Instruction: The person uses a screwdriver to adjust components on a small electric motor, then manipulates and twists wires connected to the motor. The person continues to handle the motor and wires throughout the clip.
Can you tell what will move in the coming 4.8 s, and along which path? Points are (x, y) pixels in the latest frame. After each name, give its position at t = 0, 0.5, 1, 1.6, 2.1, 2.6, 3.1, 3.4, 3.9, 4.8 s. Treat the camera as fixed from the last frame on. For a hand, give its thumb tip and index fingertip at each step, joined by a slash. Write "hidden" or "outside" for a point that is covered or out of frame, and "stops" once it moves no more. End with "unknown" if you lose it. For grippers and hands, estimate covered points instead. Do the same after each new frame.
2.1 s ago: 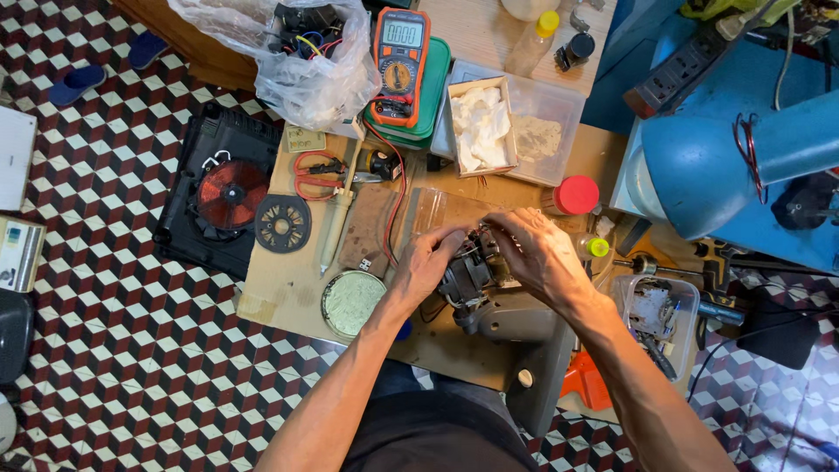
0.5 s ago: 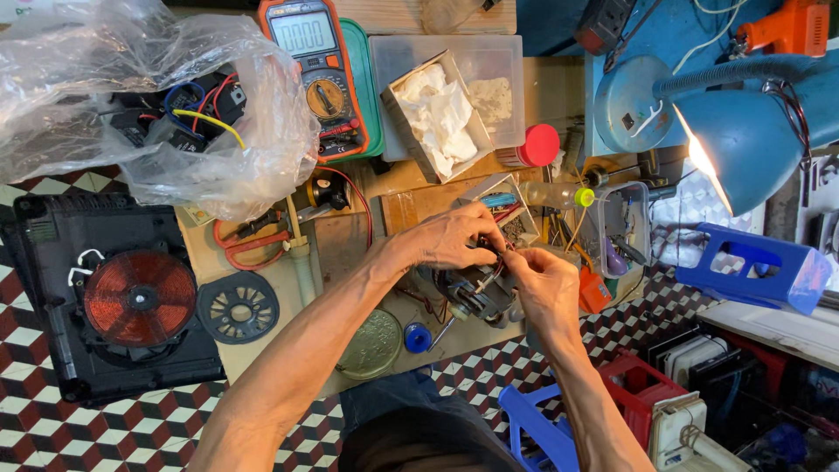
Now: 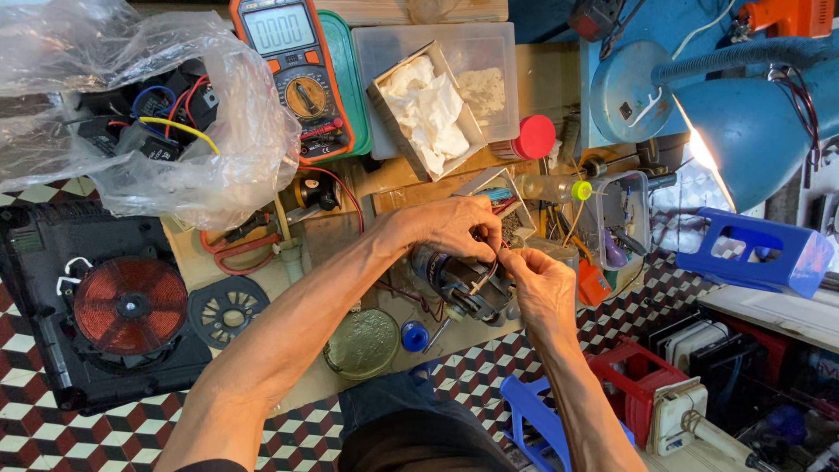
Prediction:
small electric fan motor: (468, 285) (471, 286) (485, 288) (492, 291) stops
thin motor wires: (493, 265) (494, 267) (488, 260) (494, 246) stops
left hand: (488, 262)/(492, 250) (491, 264)/(491, 252) (472, 259)/(474, 257) (489, 257)/(496, 254) stops
right hand: (505, 251)/(500, 261) (508, 252)/(503, 260) (503, 243)/(510, 265) (501, 242)/(512, 254) (520, 243)/(518, 249) (524, 266)/(502, 245) (503, 247)/(505, 258) (512, 270)/(508, 251) stops

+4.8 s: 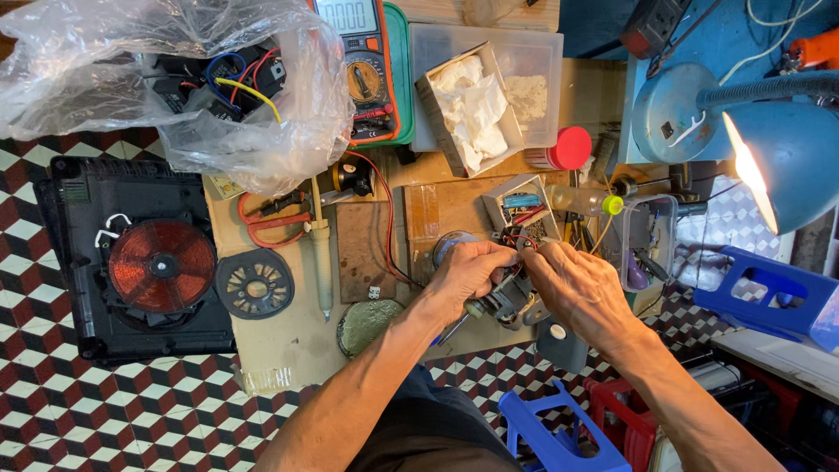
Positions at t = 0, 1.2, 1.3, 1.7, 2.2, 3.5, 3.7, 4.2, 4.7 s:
small electric fan motor: (507, 295) (507, 294) (508, 293) (507, 294) (507, 294) (499, 287) (502, 283) (499, 273) (500, 271)
thin motor wires: (516, 248) (516, 248) (517, 248) (516, 249) (516, 250) (508, 251) (511, 245) (506, 234) (507, 232)
left hand: (510, 254)/(514, 259) (510, 255)/(513, 261) (509, 256)/(512, 261) (509, 257)/(509, 265) (508, 253)/(511, 260) (500, 246)/(503, 251) (505, 248)/(502, 243) (499, 237)/(483, 236) (496, 234)/(484, 238)
right hand: (538, 273)/(528, 253) (539, 277)/(525, 253) (544, 276)/(525, 252) (529, 257)/(532, 259) (530, 270)/(529, 251) (589, 258)/(577, 273) (578, 280)/(568, 281) (534, 243)/(530, 214) (534, 234)/(521, 220)

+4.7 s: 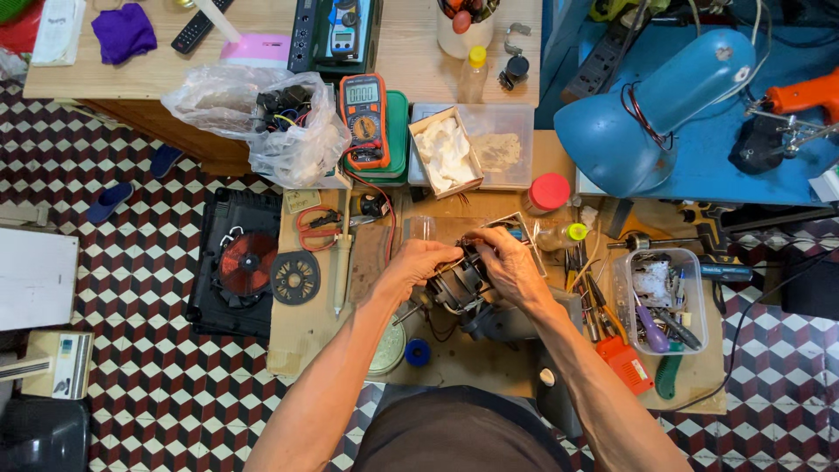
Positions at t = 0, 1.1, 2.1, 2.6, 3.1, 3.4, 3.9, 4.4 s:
right hand: (481, 245)/(472, 234) (471, 245)/(474, 236) (472, 252)/(475, 253) (461, 256)/(461, 256) (465, 256)/(463, 254) (464, 256)/(462, 253) (463, 259)/(470, 246) (460, 253)/(461, 235)

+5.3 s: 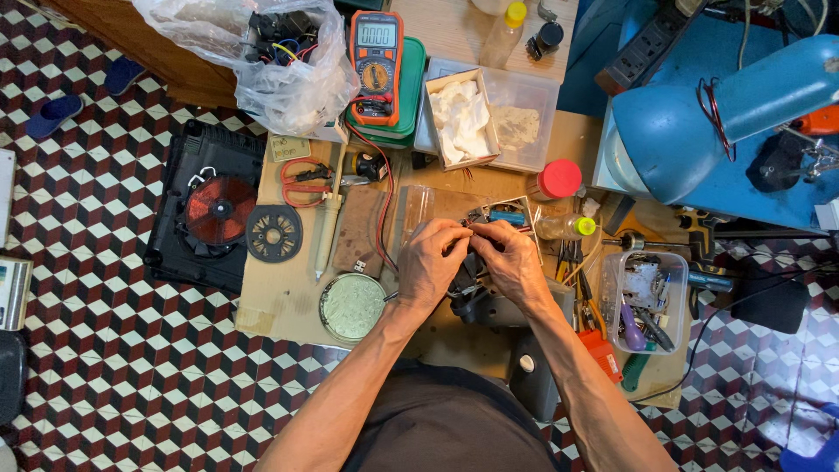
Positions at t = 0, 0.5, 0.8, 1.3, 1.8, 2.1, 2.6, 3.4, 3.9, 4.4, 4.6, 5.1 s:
right hand: (474, 239)/(472, 227) (477, 241)/(471, 229) (480, 240)/(473, 228) (482, 242)/(475, 231) (484, 241)/(475, 229) (488, 250)/(485, 240) (488, 241)/(484, 243) (491, 239)/(489, 252) (491, 242)/(484, 248) (492, 239)/(495, 251) (493, 244)/(492, 251) (497, 240)/(497, 240)

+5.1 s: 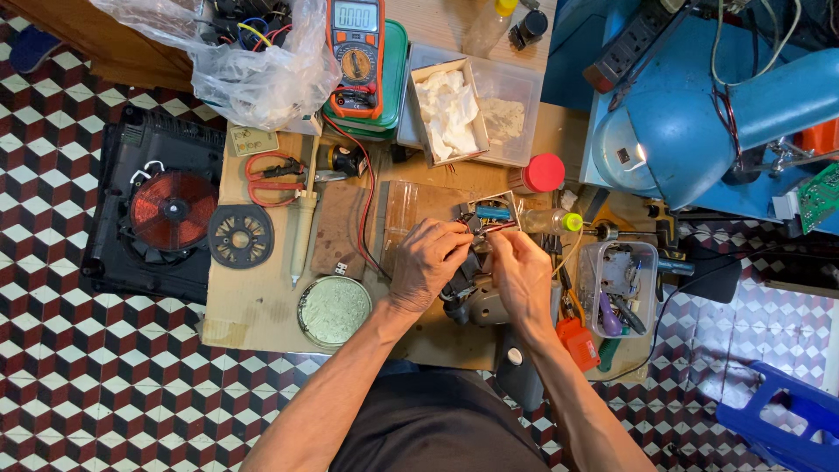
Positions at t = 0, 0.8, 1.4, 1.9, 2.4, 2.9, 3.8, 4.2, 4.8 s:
right hand: (491, 239)/(489, 239) (478, 243)/(478, 246) (477, 253)/(482, 238) (481, 253)/(479, 240) (485, 239)/(485, 246) (477, 249)/(477, 236) (484, 252)/(489, 236) (480, 252)/(477, 241) (498, 243)/(500, 233)

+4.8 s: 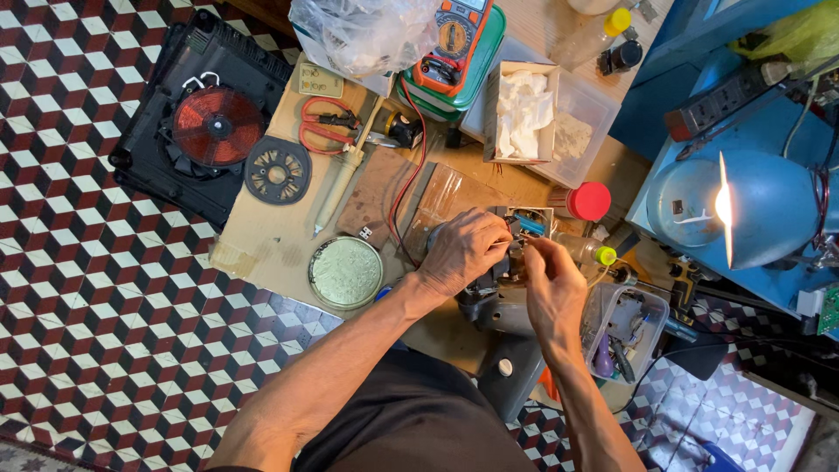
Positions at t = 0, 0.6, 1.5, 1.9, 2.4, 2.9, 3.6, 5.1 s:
small electric fan motor: (488, 279) (488, 280) (489, 280) (487, 282) (487, 282) (486, 281) (491, 269) (462, 265)
thin motor wires: (516, 239) (511, 242) (512, 240) (511, 244) (511, 243) (510, 243) (500, 237) (481, 244)
left hand: (504, 245)/(502, 239) (503, 249)/(505, 239) (505, 250)/(506, 240) (504, 250)/(505, 242) (505, 250)/(504, 240) (502, 250)/(503, 240) (499, 253)/(505, 218) (472, 251)/(472, 229)
right hand: (528, 251)/(532, 242) (513, 251)/(515, 242) (515, 251)/(517, 240) (518, 245)/(517, 251) (515, 254)/(520, 242) (512, 254)/(514, 242) (522, 244)/(509, 249) (489, 262)/(477, 253)

